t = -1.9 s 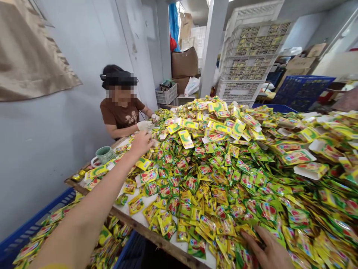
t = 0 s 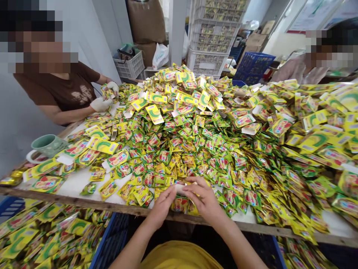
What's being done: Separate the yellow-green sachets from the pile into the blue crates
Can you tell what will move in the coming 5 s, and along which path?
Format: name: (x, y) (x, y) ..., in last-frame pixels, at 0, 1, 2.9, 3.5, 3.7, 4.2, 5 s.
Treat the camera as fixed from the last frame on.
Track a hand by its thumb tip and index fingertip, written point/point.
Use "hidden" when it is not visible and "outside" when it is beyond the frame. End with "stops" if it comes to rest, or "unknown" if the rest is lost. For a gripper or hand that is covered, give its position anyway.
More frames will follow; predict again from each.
small yellow carton with white flap: hidden hidden (201, 152) (154, 173) (160, 187) (163, 191) (181, 193)
yellow-green sachets: hidden hidden hidden hidden (205, 177) (196, 188) (205, 185)
right hand: (187, 192)/(183, 192) (186, 186)/(182, 185) (199, 158)/(204, 160) (203, 177)/(202, 171) (199, 178)/(199, 176) (190, 189)/(195, 185) (199, 187)/(198, 182)

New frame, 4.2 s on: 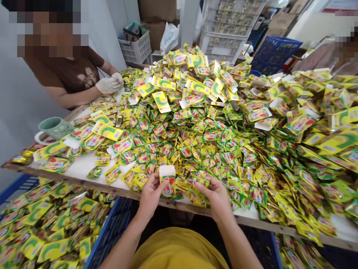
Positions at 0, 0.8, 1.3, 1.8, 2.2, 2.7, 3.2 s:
small yellow carton with white flap: (168, 181) (186, 185) (189, 194) (184, 196) (188, 193) (184, 191) (184, 191)
yellow-green sachets: (201, 182) (212, 179) (193, 184) (191, 184) (189, 184) (186, 184) hidden
left hand: (168, 180)/(165, 176) (183, 188)/(182, 183) (189, 193)/(188, 191) (188, 193)/(187, 190) (190, 194)/(188, 195) (189, 193)/(187, 189) (187, 194)/(188, 188)
right hand: (195, 182)/(200, 178) (205, 181)/(205, 176) (200, 189)/(192, 187) (192, 192)/(183, 186) (202, 188)/(190, 189) (194, 183)/(191, 188) (182, 204)/(185, 198)

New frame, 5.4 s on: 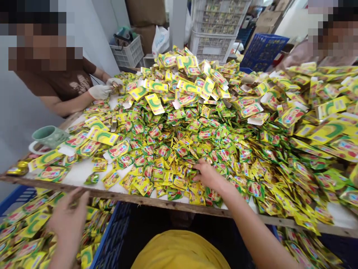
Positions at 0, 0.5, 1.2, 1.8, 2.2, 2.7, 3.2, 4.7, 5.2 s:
small yellow carton with white flap: (185, 100) (184, 98) (178, 111) (191, 174) (196, 189) (197, 192) (196, 190) (192, 193) hidden
small yellow carton with white flap: hidden hidden (190, 111) (196, 144) stops
yellow-green sachets: hidden hidden (204, 176) (214, 164) (198, 173) (194, 179) hidden hidden hidden
left hand: (89, 191)/(84, 189) (179, 111)/(181, 106) (185, 113)/(180, 112) (191, 176)/(187, 168) (197, 184)/(189, 169) (198, 192)/(194, 187) (189, 185)/(192, 183) (190, 192)/(194, 182) unknown
right hand: (194, 179)/(193, 175) (204, 184)/(199, 180) (202, 181)/(202, 179) (211, 165)/(210, 159) (201, 176)/(195, 172) (200, 178)/(198, 182) (203, 183)/(199, 178) (197, 192)/(192, 186) (219, 120)/(220, 121)

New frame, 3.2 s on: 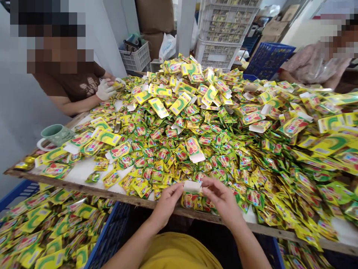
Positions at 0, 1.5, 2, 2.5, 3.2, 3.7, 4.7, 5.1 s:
small yellow carton with white flap: (194, 149) (194, 149) (194, 149) (194, 149) (194, 149) (194, 149) (156, 132) (169, 179)
right hand: (200, 187)/(196, 183) (194, 197)/(188, 190) (219, 126)/(220, 126) unknown

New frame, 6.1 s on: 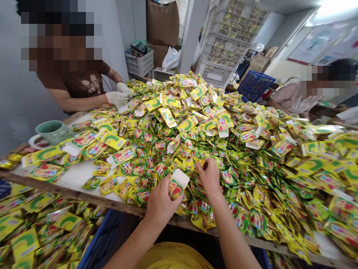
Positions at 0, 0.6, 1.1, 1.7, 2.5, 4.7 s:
small yellow carton with white flap: (177, 185) (179, 185) (184, 190) (182, 199) (186, 203) hidden
yellow-green sachets: (200, 164) (207, 174) (198, 184) hidden hidden hidden
left hand: (179, 193)/(171, 176) (182, 194)/(177, 178) (183, 196)/(184, 179) (191, 204)/(188, 196) (190, 206)/(191, 199) unknown
right hand: (198, 163)/(203, 161) (206, 171)/(206, 167) (195, 185)/(192, 181) (185, 196)/(184, 198) (198, 201)/(195, 198) (183, 167)/(186, 166)

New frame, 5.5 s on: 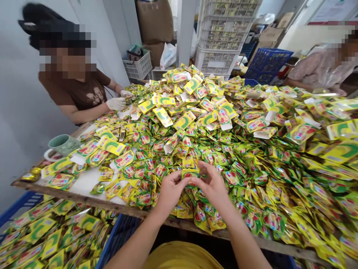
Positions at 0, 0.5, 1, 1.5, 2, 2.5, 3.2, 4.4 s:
small yellow carton with white flap: (171, 143) (170, 140) (180, 192) (175, 204) (174, 204) (174, 201) (176, 205) (174, 206)
yellow-green sachets: (190, 173) (211, 176) (190, 184) (176, 193) (174, 194) (175, 192) hidden hidden
left hand: (194, 179)/(194, 180) (169, 143)/(165, 143) (185, 193)/(183, 183) (182, 205)/(181, 194) (180, 205)/(178, 197) (179, 204)/(176, 194) (171, 201)/(178, 197) (173, 202)/(175, 199)
right hand: (191, 179)/(194, 168) (209, 181)/(211, 181) (191, 186)/(189, 182) (180, 197)/(174, 194) (179, 195)/(175, 194) (179, 192)/(180, 196) (181, 202)/(182, 200) (175, 199)/(174, 200)

